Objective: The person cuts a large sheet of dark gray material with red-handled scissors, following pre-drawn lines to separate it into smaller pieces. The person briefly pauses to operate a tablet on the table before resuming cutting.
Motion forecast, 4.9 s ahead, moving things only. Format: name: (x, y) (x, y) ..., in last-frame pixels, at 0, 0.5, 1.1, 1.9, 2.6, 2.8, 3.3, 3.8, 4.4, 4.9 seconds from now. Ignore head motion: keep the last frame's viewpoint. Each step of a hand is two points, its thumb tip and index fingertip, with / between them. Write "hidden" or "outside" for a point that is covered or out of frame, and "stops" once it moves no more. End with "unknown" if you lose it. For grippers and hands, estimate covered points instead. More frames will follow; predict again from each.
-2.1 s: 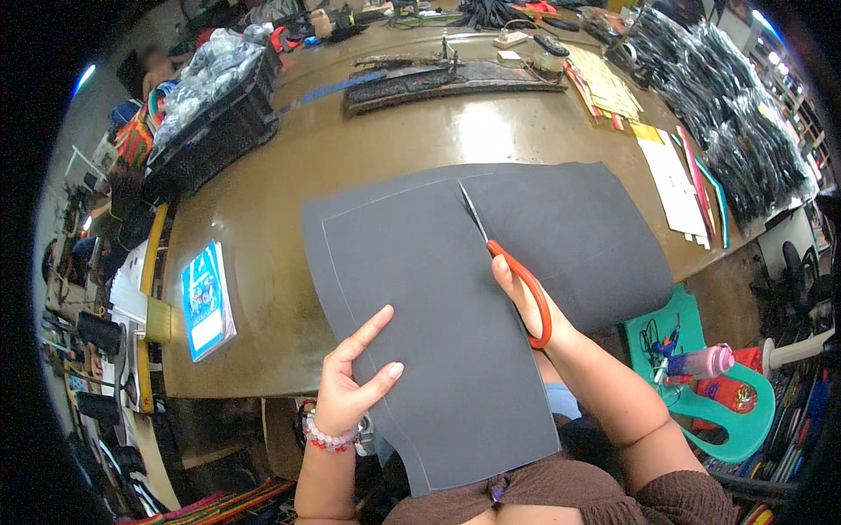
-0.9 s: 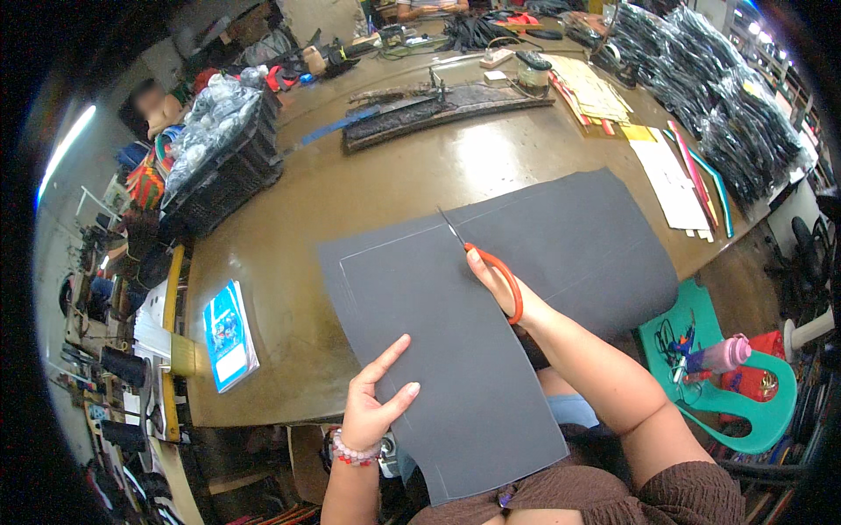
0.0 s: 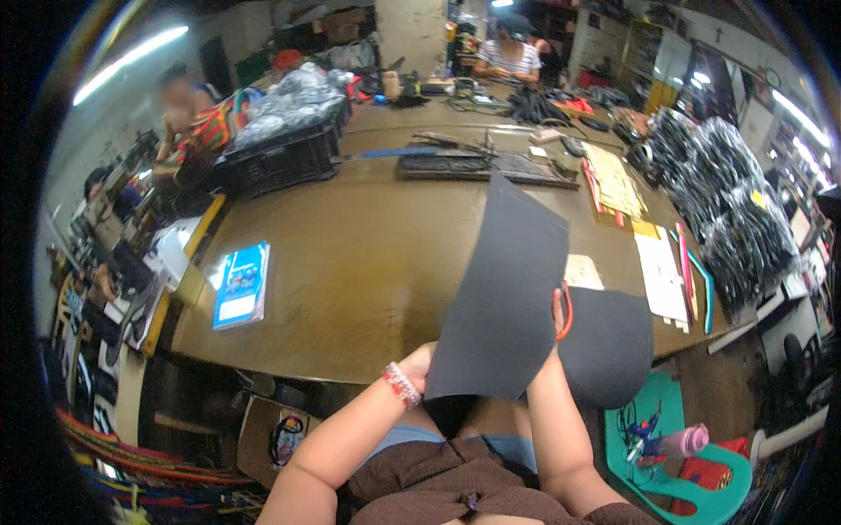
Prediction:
red-handled scissors: (564, 308) (638, 357) (680, 343) (532, 345) (485, 349) (474, 377) (469, 356) (471, 342) (472, 309) (467, 291)
large dark gray sheet: (608, 341) (592, 321) (399, 179) (285, 204) stops
rectangular dark gray panel: (502, 295) (612, 417) (645, 328) (480, 288) (391, 263) (383, 247) (396, 250) (395, 232) (394, 211) (390, 206)
left hand: (459, 334)/(481, 344) (570, 323)/(563, 323) (227, 219)/(238, 217) (414, 339)/(423, 322) (396, 300)/(393, 283) (395, 297)/(388, 270) (403, 302)/(394, 271) (405, 290)/(398, 259) (416, 271)/(391, 237) (417, 262)/(400, 238)
right hand: (558, 290)/(524, 277) (665, 336)/(668, 332) (677, 328)/(672, 308) (493, 341)/(500, 320) (464, 369)/(457, 352) (452, 401)/(454, 377) (444, 380)/(461, 374) (453, 366)/(468, 377) (446, 322)/(463, 338) (448, 300)/(457, 329)

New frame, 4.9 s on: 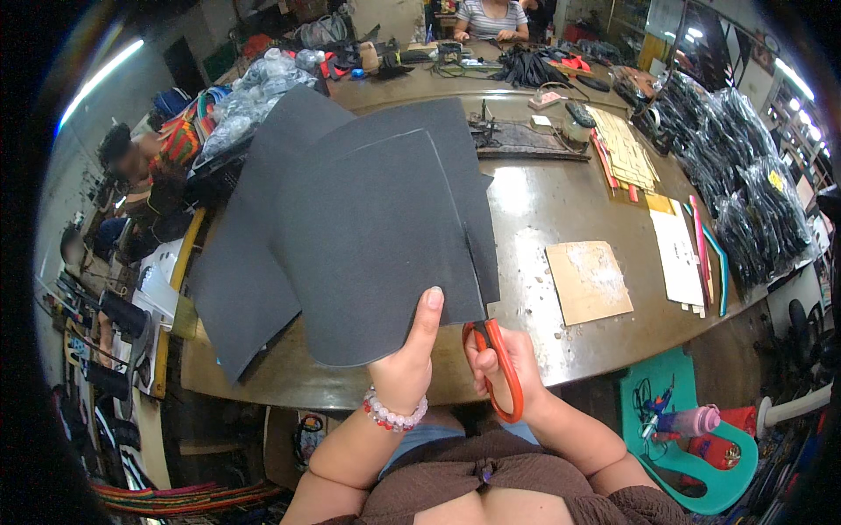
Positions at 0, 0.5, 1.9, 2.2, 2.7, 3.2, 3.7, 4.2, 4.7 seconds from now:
red-handled scissors: (490, 331) (514, 324) (585, 433) (570, 376) (520, 313) (492, 370) (508, 320) stops
rectangular dark gray panel: (388, 236) (417, 241) (444, 380) (452, 338) (430, 223) (357, 198) (390, 234) (392, 238) (402, 250)
narrow dark gray strip: hidden hidden (609, 317) (581, 262) (509, 251) (467, 223) hidden hidden hidden
left hand: (429, 302)/(405, 275) (460, 310)/(451, 295) (511, 453)/(503, 428) (507, 412)/(498, 387) (378, 342)/(382, 246) (394, 208)/(392, 190) (439, 247)/(446, 226) (441, 249)/(451, 233) (453, 269)/(451, 252)
right hand: (472, 353)/(481, 367) (509, 345)/(489, 352) (577, 458)/(547, 434) (567, 397)/(547, 394) (510, 326)/(507, 349) (476, 408)/(463, 357) (493, 353)/(496, 349) (494, 352)/(504, 353) (500, 344)/(501, 355)

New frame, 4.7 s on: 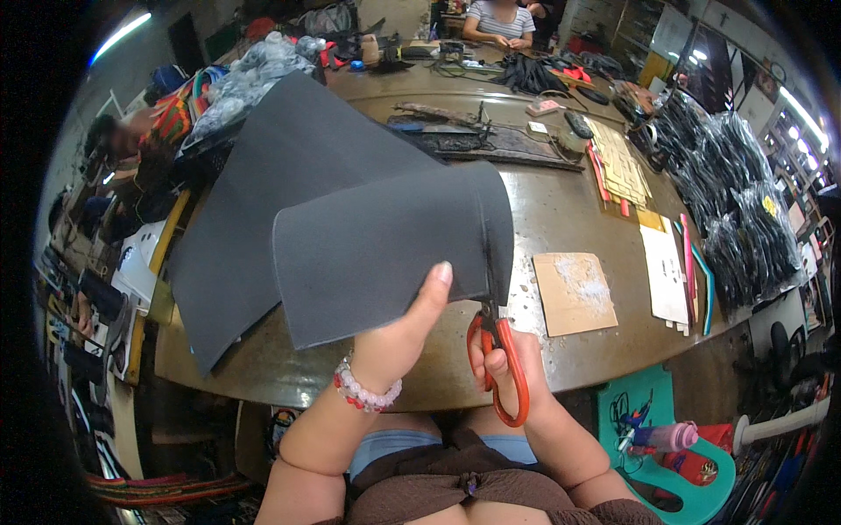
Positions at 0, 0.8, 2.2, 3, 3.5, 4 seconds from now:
red-handled scissors: (499, 328) (515, 338) (483, 378) (497, 356) (496, 353) (498, 346)
rectangular dark gray panel: (388, 249) (415, 279) (362, 237) (376, 217) (371, 213) (379, 215)
narrow dark gray strip: hidden hidden (434, 283) (491, 292) (488, 278) (494, 276)
left hand: (440, 273)/(439, 255) (349, 266)/(358, 246) (343, 277)/(345, 238) (361, 305)/(355, 254) (361, 303)/(354, 253) (366, 324)/(360, 274)
right hand: (485, 355)/(483, 366) (491, 364)/(501, 366) (478, 390)/(461, 398) (500, 375)/(474, 374) (489, 371)/(483, 386) (492, 363)/(488, 371)

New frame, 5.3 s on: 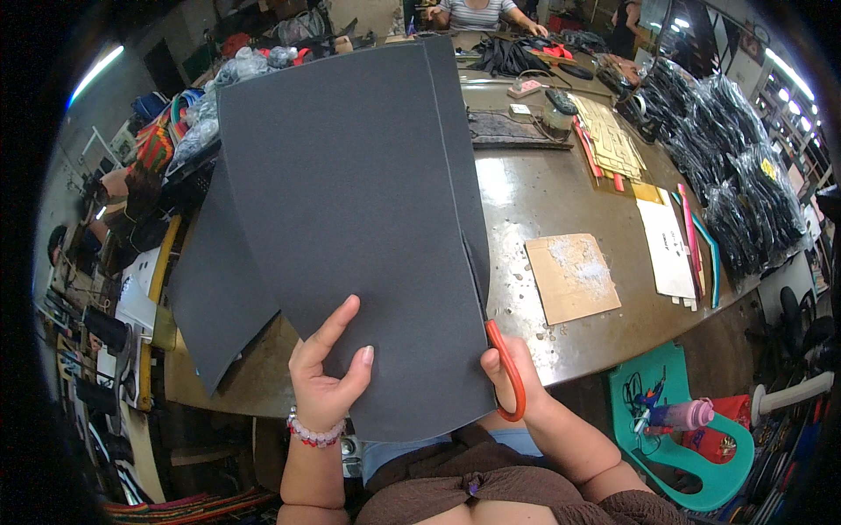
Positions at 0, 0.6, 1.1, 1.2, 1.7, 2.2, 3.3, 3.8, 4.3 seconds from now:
red-handled scissors: (494, 336) (496, 319) (507, 302) (508, 302) (510, 304) (528, 291) (541, 283) (559, 266) (554, 268)
rectangular dark gray panel: (365, 243) (374, 250) (397, 264) (396, 266) (398, 266) (418, 278) (437, 294) (456, 301) (457, 299)
narrow dark gray strip: (478, 243) (485, 237) (502, 218) (503, 219) (498, 207) (520, 199) (534, 188) (553, 184) (546, 177)
left hand: (366, 353)/(352, 303) (376, 365)/(366, 317) (389, 376)/(387, 329) (389, 376)/(386, 329) (390, 375)/(388, 328) (407, 386)/(409, 340) (419, 394)/(425, 352) (431, 399)/(441, 357) (428, 395)/(439, 355)
right hand: (480, 350)/(483, 364) (481, 332)/(490, 352) (490, 314)/(495, 333) (491, 311)/(496, 334) (494, 310)/(502, 336) (521, 294)/(515, 323) (534, 277)/(526, 312) (554, 251)/(538, 279) (549, 256)/(525, 284)

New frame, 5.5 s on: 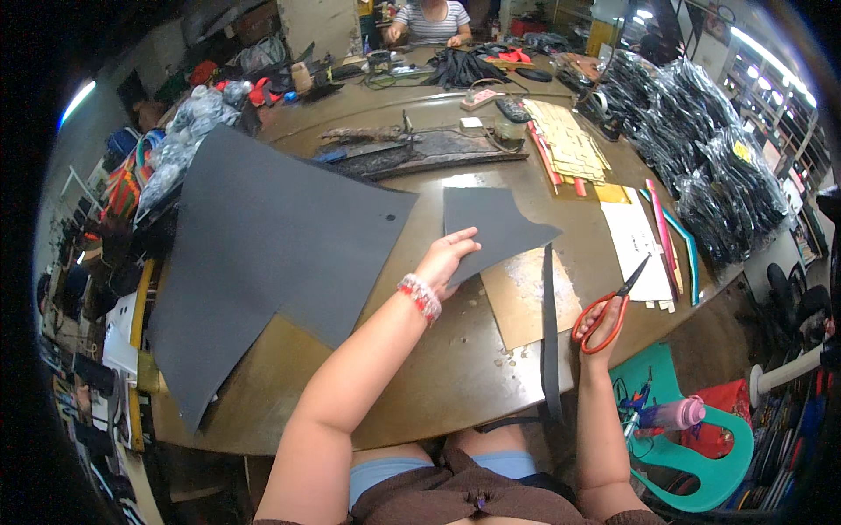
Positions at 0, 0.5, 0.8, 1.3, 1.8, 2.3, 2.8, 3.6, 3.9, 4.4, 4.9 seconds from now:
red-handled scissors: (611, 307) (607, 300) (611, 305) (610, 304) (553, 284) (413, 200) (439, 180) (582, 419) (483, 473) (490, 476) (472, 473)
large dark gray sheet: (269, 249) (269, 249) (269, 249) (269, 249) (269, 249) (263, 251) (252, 245) (444, 305) (434, 332) (362, 431) (415, 364)
rectangular dark gray panel: (493, 226) (494, 206) (494, 206) (494, 206) (494, 206) (494, 206) (494, 206) (494, 206) (494, 206) hidden hidden
narrow dark gray strip: (551, 335) (551, 335) (549, 328) (184, 456) hidden hidden hidden hidden hidden hidden hidden
left hand: (474, 245)/(475, 231) (521, 255)/(525, 230) (552, 378)/(554, 367) (212, 492)/(209, 488) (187, 448)/(189, 446) (183, 402)/(183, 403) (172, 410)/(163, 408) (300, 413)/(283, 389) (312, 445)/(290, 414) outside (384, 450)/(407, 463)
right hand: (623, 299)/(600, 316) (614, 296)/(594, 315) (620, 290)/(608, 301) (618, 283)/(605, 302) (548, 277)/(545, 275) (407, 209)/(425, 200) (430, 176)/(435, 172) (573, 425)/(573, 414) (477, 492)/(481, 477) (488, 503)/(492, 479) (461, 492)/(475, 493)

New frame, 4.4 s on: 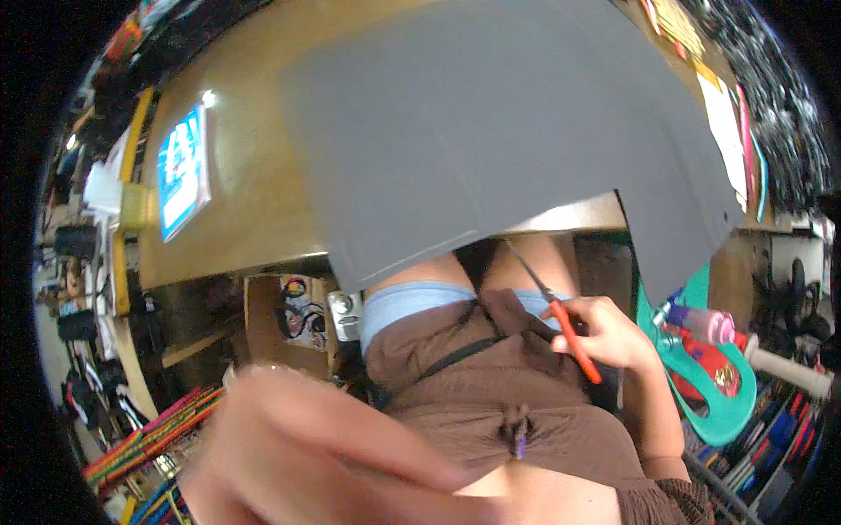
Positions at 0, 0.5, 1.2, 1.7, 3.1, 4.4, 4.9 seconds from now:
red-handled scissors: (559, 312) (543, 303) (537, 296) (539, 294) (528, 285) (516, 261) (521, 263)
large dark gray sheet: (499, 131) (511, 126) (513, 137) (506, 144) (494, 154) (482, 161) (483, 160)
left hand: outside (436, 250)/(464, 274) (480, 247)/(482, 241) (478, 256)/(488, 252) (488, 269)/(493, 280) (498, 284)/(509, 298) (424, 293)/(433, 285)
right hand: (554, 350)/(556, 319) (531, 327)/(538, 334) (525, 321)/(534, 332) (527, 319)/(536, 330) (514, 299)/(519, 322) (503, 269)/(521, 313) (511, 274)/(519, 317)

